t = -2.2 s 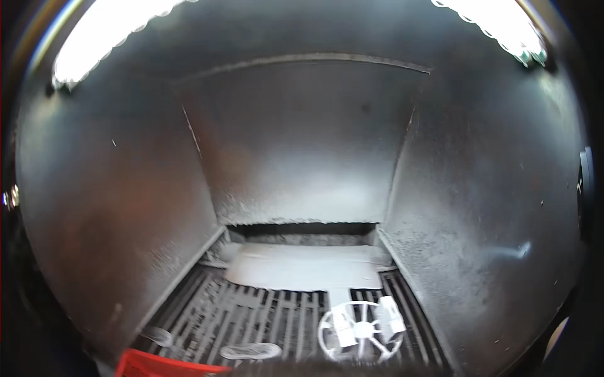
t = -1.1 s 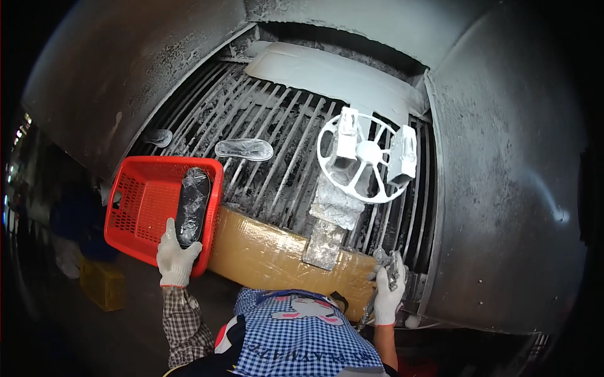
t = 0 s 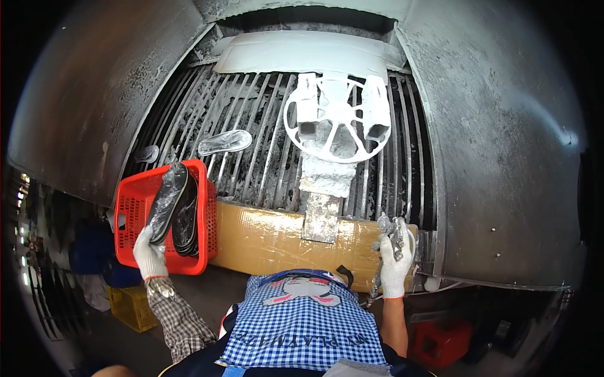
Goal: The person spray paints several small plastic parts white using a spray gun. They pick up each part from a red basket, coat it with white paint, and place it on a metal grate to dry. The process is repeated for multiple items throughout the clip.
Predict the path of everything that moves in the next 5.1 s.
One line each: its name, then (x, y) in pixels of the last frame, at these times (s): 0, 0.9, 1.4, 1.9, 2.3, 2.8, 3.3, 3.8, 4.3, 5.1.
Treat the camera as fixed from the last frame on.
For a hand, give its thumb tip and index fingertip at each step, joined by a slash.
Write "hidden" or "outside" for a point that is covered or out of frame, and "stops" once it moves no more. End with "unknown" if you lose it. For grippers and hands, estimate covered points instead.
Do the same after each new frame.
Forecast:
metal spray gun: (394, 236) (405, 248) (404, 245) (404, 244) (410, 232) (350, 158) (369, 148) (393, 151) (393, 154) (424, 167)
plastic-wrapped shoe sole: (167, 203) (344, 84) (343, 84) stops
left hand: (147, 227)/(149, 222) (295, 65)/(298, 60) (299, 65)/(299, 62) (295, 70)/(292, 67) (288, 143)/(286, 137) (326, 161)/(340, 155) (335, 164)/(346, 160) (333, 165)/(340, 162) (328, 165)/(338, 159) (305, 160)/(316, 152)
right hand: (385, 238)/(398, 220) (396, 249)/(411, 231) (399, 248)/(413, 230) (399, 247)/(412, 229) (406, 232)/(419, 211) (339, 177)/(355, 130) (361, 162)/(375, 127) (389, 162)/(399, 133) (387, 166)/(399, 138) (422, 174)/(435, 148)

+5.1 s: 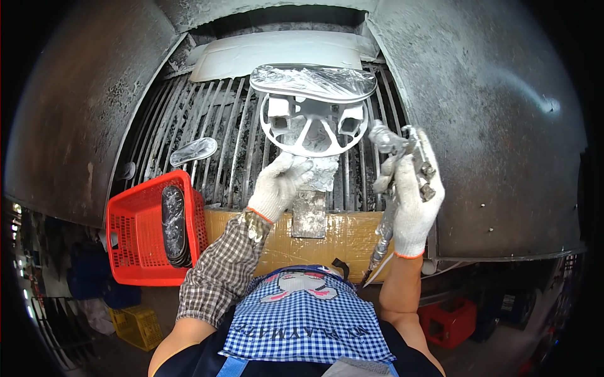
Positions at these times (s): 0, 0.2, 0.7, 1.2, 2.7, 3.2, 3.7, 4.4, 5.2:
metal spray gun: (404, 151) (401, 148) (429, 148) (425, 160) (383, 135) (379, 137) (414, 130) (374, 128) (437, 148)
left hand: (287, 158)/(297, 150) (279, 157)/(290, 150) (265, 153)/(278, 143) (251, 141)/(260, 135) (256, 146)/(271, 138) (248, 141)/(261, 135) (242, 129)/(251, 125) (291, 161)/(301, 152) (274, 152)/(286, 149)
right hand: (403, 158)/(414, 131) (399, 158)/(409, 132) (430, 153)/(437, 132) (430, 167)/(434, 143) (381, 143)/(386, 117) (377, 147)/(383, 119) (409, 136)/(418, 115) (367, 139)/(374, 113) (431, 152)/(443, 131)

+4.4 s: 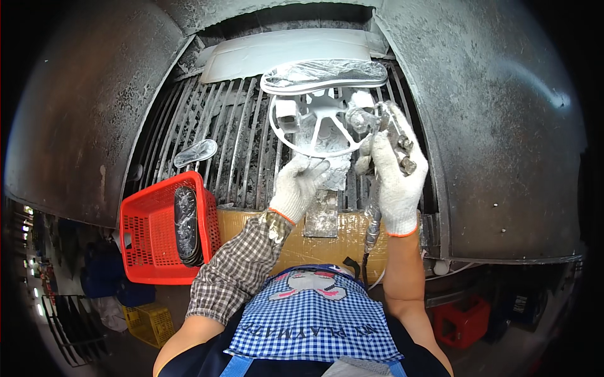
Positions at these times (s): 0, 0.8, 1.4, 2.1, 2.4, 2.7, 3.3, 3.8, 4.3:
metal spray gun: (383, 126) (448, 146) (447, 166) (429, 175) (413, 167) (406, 143) (422, 144) (396, 148) (435, 181)
left hand: (302, 160)/(313, 151) (285, 151)/(296, 149) (274, 149)/(281, 144) (284, 153)/(298, 144) (269, 146)/(284, 136) (257, 138)/(268, 134) (275, 150)/(292, 138) (268, 144)/(281, 138) (261, 137)/(269, 133)
right hand: (376, 138)/(383, 111) (442, 150)/(454, 129) (446, 172)/(453, 148) (431, 183)/(435, 153) (411, 178)/(415, 145) (402, 154)/(408, 126) (416, 153)/(427, 127) (392, 160)/(398, 125) (434, 187)/(442, 162)

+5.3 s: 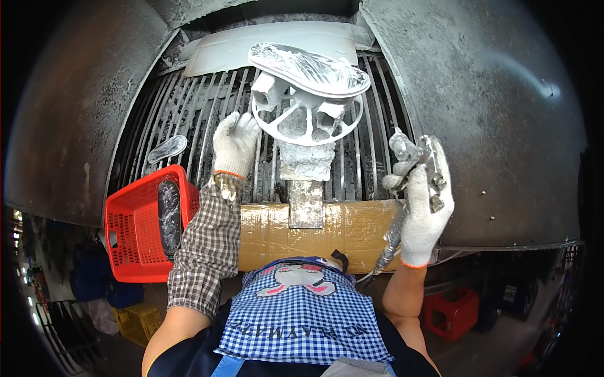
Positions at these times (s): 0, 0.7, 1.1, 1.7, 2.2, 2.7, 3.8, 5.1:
metal spray gun: (421, 160) (427, 180) (424, 186) (422, 185) (405, 158) (415, 139) (400, 196) (374, 199)
plastic-wrapped shoe sole: (309, 70) (308, 69) (299, 69) (307, 64) (307, 64) (306, 64) (289, 59) hidden
left hand: (234, 118)/(240, 116) (255, 137)/(270, 136) (246, 134)/(270, 133) (235, 122)/(260, 121) (251, 137)/(272, 139) (273, 142)/(292, 144) (291, 55)/(296, 60) (244, 161)/(245, 159)
right hand: (417, 168)/(428, 140) (426, 186)/(434, 161) (424, 194)/(431, 170) (422, 194)/(431, 171) (403, 169)/(406, 136) (414, 142)/(420, 119) (401, 203)/(406, 185) (373, 202)/(379, 182)

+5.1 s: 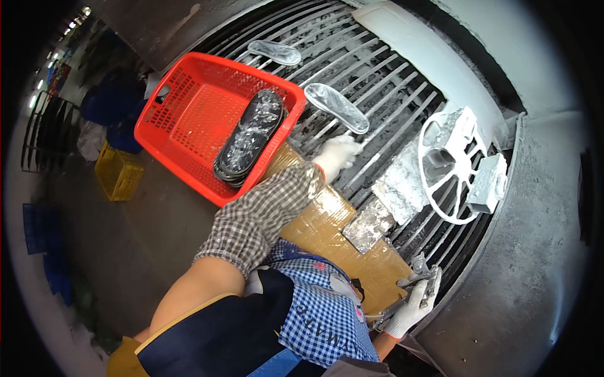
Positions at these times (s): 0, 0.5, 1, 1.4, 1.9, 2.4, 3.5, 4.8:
metal spray gun: (425, 279) (421, 275) (425, 280) (425, 285) (423, 284) (402, 275) (421, 282) (419, 288)
plastic-wrapped shoe sole: (249, 135) (249, 135) (251, 134) (243, 123) (315, 144) (406, 237) (454, 211) (483, 142)
left hand: (359, 146)/(357, 142) (256, 174)/(240, 123) (241, 167)/(222, 126) (218, 133)/(217, 129) (257, 153)/(263, 118) (367, 227)/(396, 223) (437, 175)/(436, 139) (470, 100)/(466, 89)
right hand: (423, 282)/(437, 270) (422, 280)/(435, 267) (425, 285)/(438, 271) (424, 287)/(436, 274) (419, 287)/(435, 274) (393, 272)/(423, 254) (413, 281)/(434, 271) (414, 288)/(431, 280)

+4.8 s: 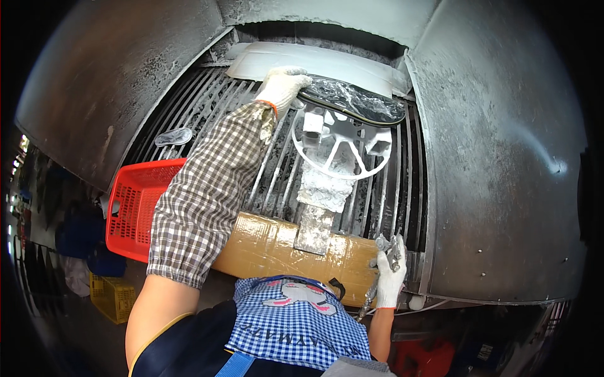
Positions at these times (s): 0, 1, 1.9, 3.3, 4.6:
metal spray gun: (390, 251) (367, 176) (392, 161) (440, 178) (430, 205)
left hand: (310, 80)/(307, 74) (315, 172)/(324, 160) (316, 170)/(326, 164) (294, 161)/(304, 154) (298, 161)/(310, 158)
right hand: (382, 253)/(397, 237) (361, 193)/(371, 157) (386, 168)/(399, 144) (435, 182)/(446, 162) (431, 211)/(439, 185)

